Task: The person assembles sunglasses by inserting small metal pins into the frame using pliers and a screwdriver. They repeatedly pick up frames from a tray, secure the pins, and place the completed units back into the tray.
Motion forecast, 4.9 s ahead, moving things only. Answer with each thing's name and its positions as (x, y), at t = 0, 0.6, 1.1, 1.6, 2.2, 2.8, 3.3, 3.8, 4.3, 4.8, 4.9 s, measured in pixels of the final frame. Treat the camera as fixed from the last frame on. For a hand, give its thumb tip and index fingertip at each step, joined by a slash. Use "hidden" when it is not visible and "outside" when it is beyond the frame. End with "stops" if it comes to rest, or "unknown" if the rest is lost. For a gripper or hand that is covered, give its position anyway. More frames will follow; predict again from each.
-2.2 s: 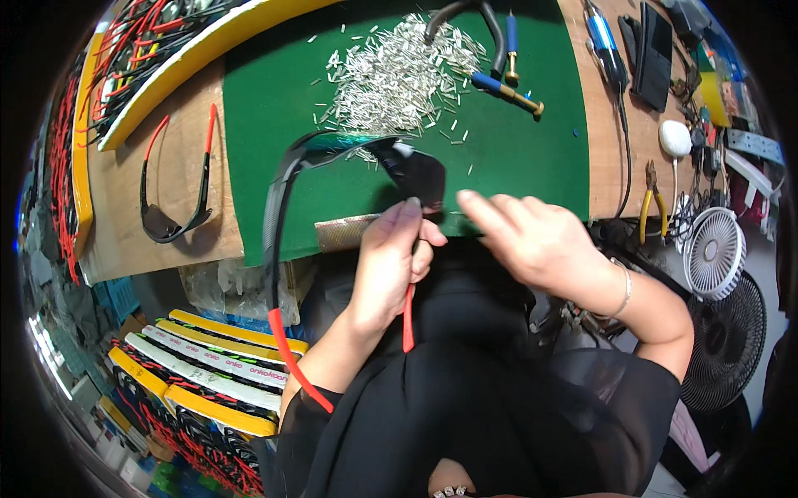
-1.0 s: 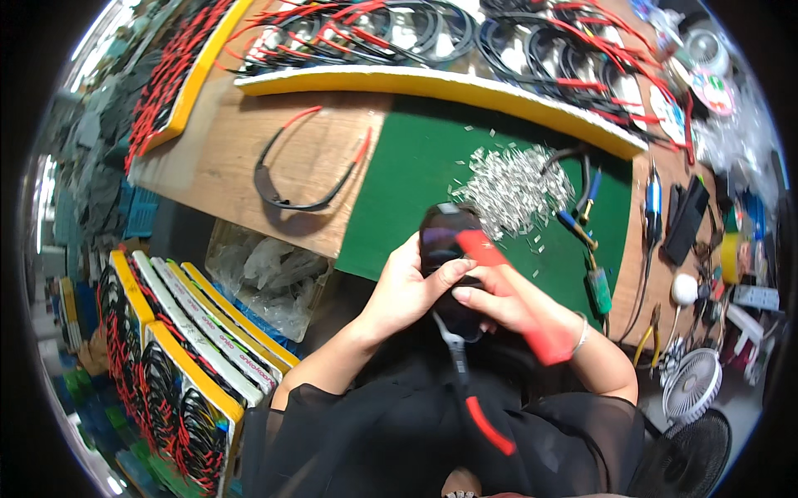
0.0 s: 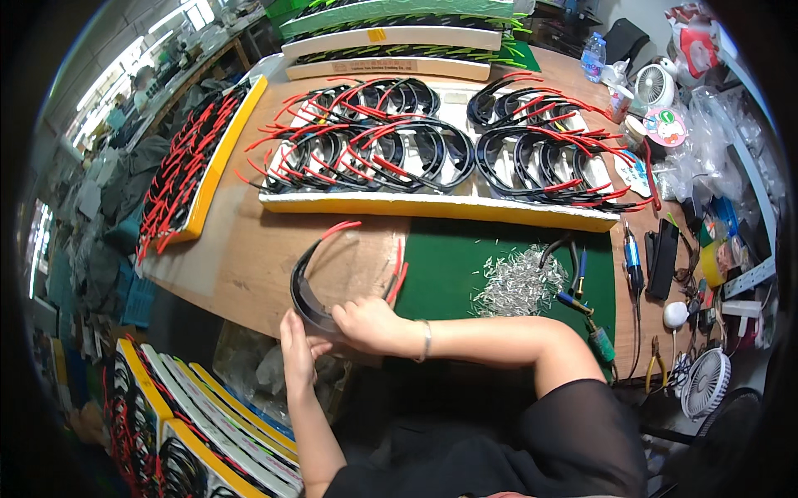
black sunglasses with red temple tips: (305, 296) (435, 81) (454, 78) (444, 79) (445, 100) (497, 102) stops
black sunglasses with red temple tips: (317, 316) (440, 85) (458, 81) (449, 83) (453, 103) (507, 106) stops
black sunglasses with red temple tips: (461, 156) (461, 156) (461, 156) (461, 156) (461, 156) (461, 156) (452, 157) (458, 141) (426, 269) (427, 282) (423, 278)
black sunglasses with red temple tips: (448, 154) (448, 154) (448, 154) (448, 154) (448, 154) (448, 154) (443, 156) (446, 157) (418, 284) stops
yellow-edged white foam tray of sunglasses: (449, 143) (449, 143) (449, 143) (449, 143) (449, 143) (449, 143) (438, 144) (455, 144) (490, 140) stops
left hand: (289, 316)/(293, 311) (356, 303)/(350, 293) (359, 314)/(355, 305) (361, 313)/(357, 305) (360, 314)/(357, 306) (370, 285)/(368, 276) (445, 184)/(440, 176) (429, 186)/(420, 170) (412, 316)/(402, 301) (387, 316)/(393, 298) (374, 309)/(379, 294)
right hand: (343, 335)/(344, 319) (451, 113)/(454, 109) (454, 99)/(457, 100) (441, 101)/(446, 99) (451, 127)/(456, 128) (468, 172)/(479, 156) (477, 196)/(492, 188) (458, 213)/(461, 203) (507, 207)/(513, 198) (534, 281)/(537, 255) (535, 310)/(536, 285)

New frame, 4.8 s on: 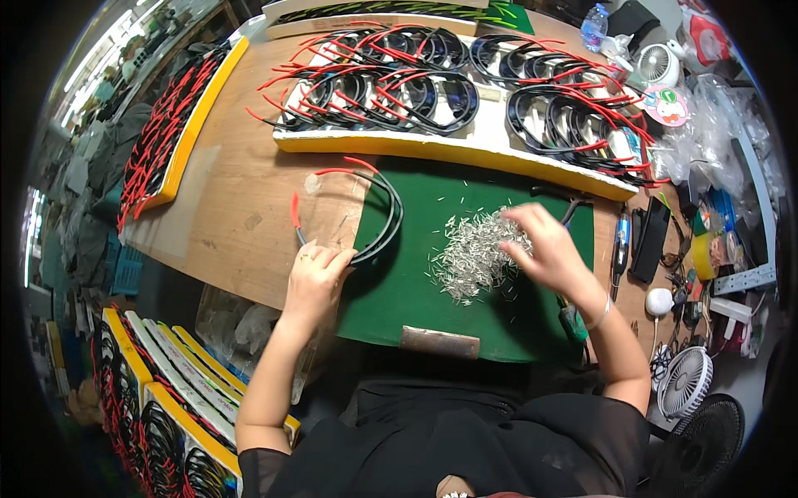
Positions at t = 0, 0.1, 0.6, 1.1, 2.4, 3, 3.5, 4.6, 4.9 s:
black sunglasses with red temple tips: (387, 237) (383, 232) (447, 357) (476, 360) (471, 387) (503, 365) (484, 322) (468, 314) (468, 319)
black sunglasses with red temple tips: (378, 239) (374, 235) (367, 221) stops
blue and brass screwdriver: (542, 271) (542, 271) (542, 271) (542, 271) (542, 271) (542, 271) (542, 268) (510, 375) (510, 377)
left hand: (345, 270)/(350, 252) (332, 263)/(337, 248) (397, 341)/(406, 337) (444, 331)/(451, 305) (498, 355)/(507, 357) (483, 379)/(495, 378) (494, 367)/(498, 369) (475, 351)/(488, 368) (477, 353)/(488, 370)
right hand: (504, 244)/(509, 216) (503, 275)/(506, 248) (504, 300)/(486, 304) (519, 408)/(510, 393) (495, 309)/(498, 313) (520, 326)/(515, 313) (547, 275)/(553, 262) (514, 376)/(515, 367) (514, 379)/(515, 367)

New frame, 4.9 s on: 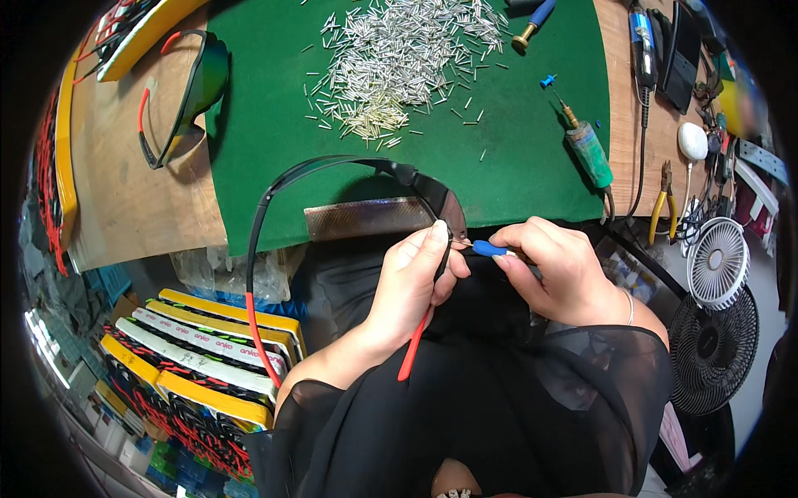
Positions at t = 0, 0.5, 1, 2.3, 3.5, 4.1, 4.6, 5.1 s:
black sunglasses with red temple tips: (401, 174) (407, 190) (410, 190) (430, 223) (380, 215) (389, 214) (383, 213) (391, 214)
blue and brass screwdriver: (499, 250) (496, 247) (491, 252) hidden (483, 234) (496, 239) (484, 230) (498, 237)
left hand: (438, 221)/(461, 244) (440, 223)/(461, 245) (438, 223)/(460, 243) (433, 227)/(462, 243) (438, 219)/(444, 261) (436, 218)/(448, 253) stops
right hand: (505, 260)/(502, 243) (493, 256)/(500, 247) (491, 261)/(491, 246) (486, 231)/(488, 239) (487, 249)/(503, 246) (483, 237)/(503, 237) (488, 245)/(502, 224) (486, 239)/(507, 234)

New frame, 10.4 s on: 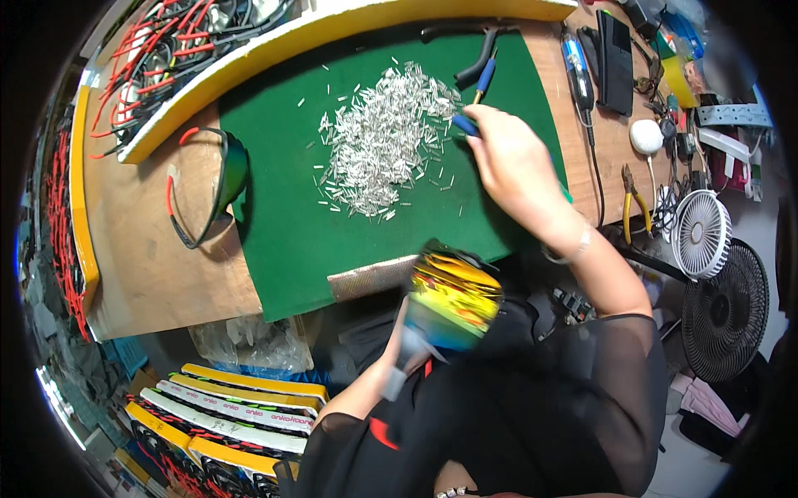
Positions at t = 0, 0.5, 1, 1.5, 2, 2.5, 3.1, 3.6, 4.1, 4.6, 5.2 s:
black sunglasses with red temple tips: (451, 293) (396, 270) (349, 227) (391, 294) (407, 300) (403, 291) (385, 306) (335, 254) (396, 252) (449, 230) (456, 251)
blue and brass screwdriver: (473, 129) (451, 133) stops
yellow-handled pliers: (632, 198) (632, 198) (629, 200) (494, 308) (472, 323) (465, 318) (464, 321) (576, 287) (622, 191) stops
left hand: (433, 287)/(456, 287) (444, 268)/(455, 272) (424, 238)/(440, 243) (388, 263)/(410, 271) (393, 284)/(408, 290) (388, 279)/(409, 289) (366, 281)/(383, 298) (393, 255)/(415, 266) (438, 263)/(456, 285) (441, 295)/(452, 280) (448, 292)/(458, 276)
right hand: (475, 143)/(472, 114) (456, 255)/(459, 240) (616, 206)/(631, 210) (491, 328)/(482, 294) (457, 330)/(447, 308) (453, 328)/(445, 305) (455, 335)/(449, 318) (577, 306)/(577, 283) (583, 216)/(603, 179) (463, 249)/(454, 242) (468, 252)/(460, 247)

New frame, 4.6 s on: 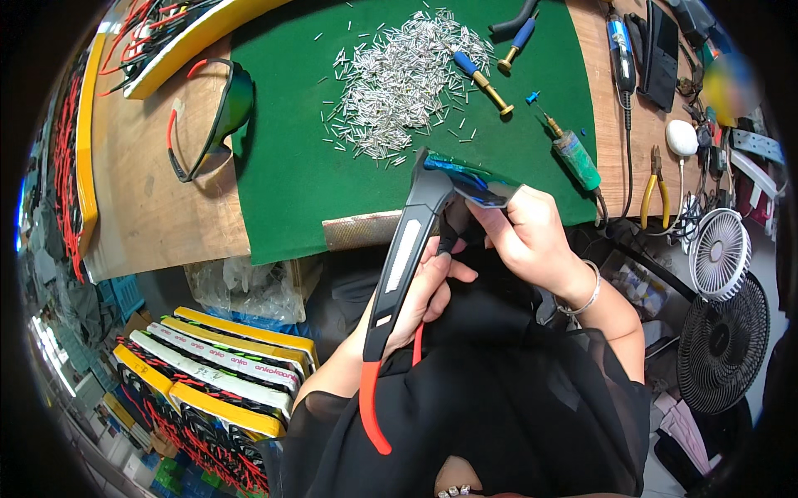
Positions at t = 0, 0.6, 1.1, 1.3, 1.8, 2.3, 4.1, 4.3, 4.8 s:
black sunglasses with red temple tips: (464, 184) (469, 209) (433, 209) (425, 208) (406, 204) (406, 203) (411, 188) (412, 187) (412, 181)
green corded mini drill: (576, 161) (576, 161) (576, 161) (576, 161) (576, 161) (533, 202) (515, 259) (511, 256) (504, 252)
left hand: (445, 257)/(460, 243) (454, 255)/(467, 239) (447, 245)/(459, 253) (447, 246)/(463, 252) (447, 243)/(465, 260) (446, 235)/(466, 252) stops
right hand: (478, 207)/(468, 198) (483, 211)/(475, 205) (472, 218)/(469, 211) (471, 220)/(469, 215) (542, 189)/(555, 141) (527, 214)/(519, 165) (510, 268)/(482, 243) (507, 262)/(484, 242) (503, 260)/(484, 234)

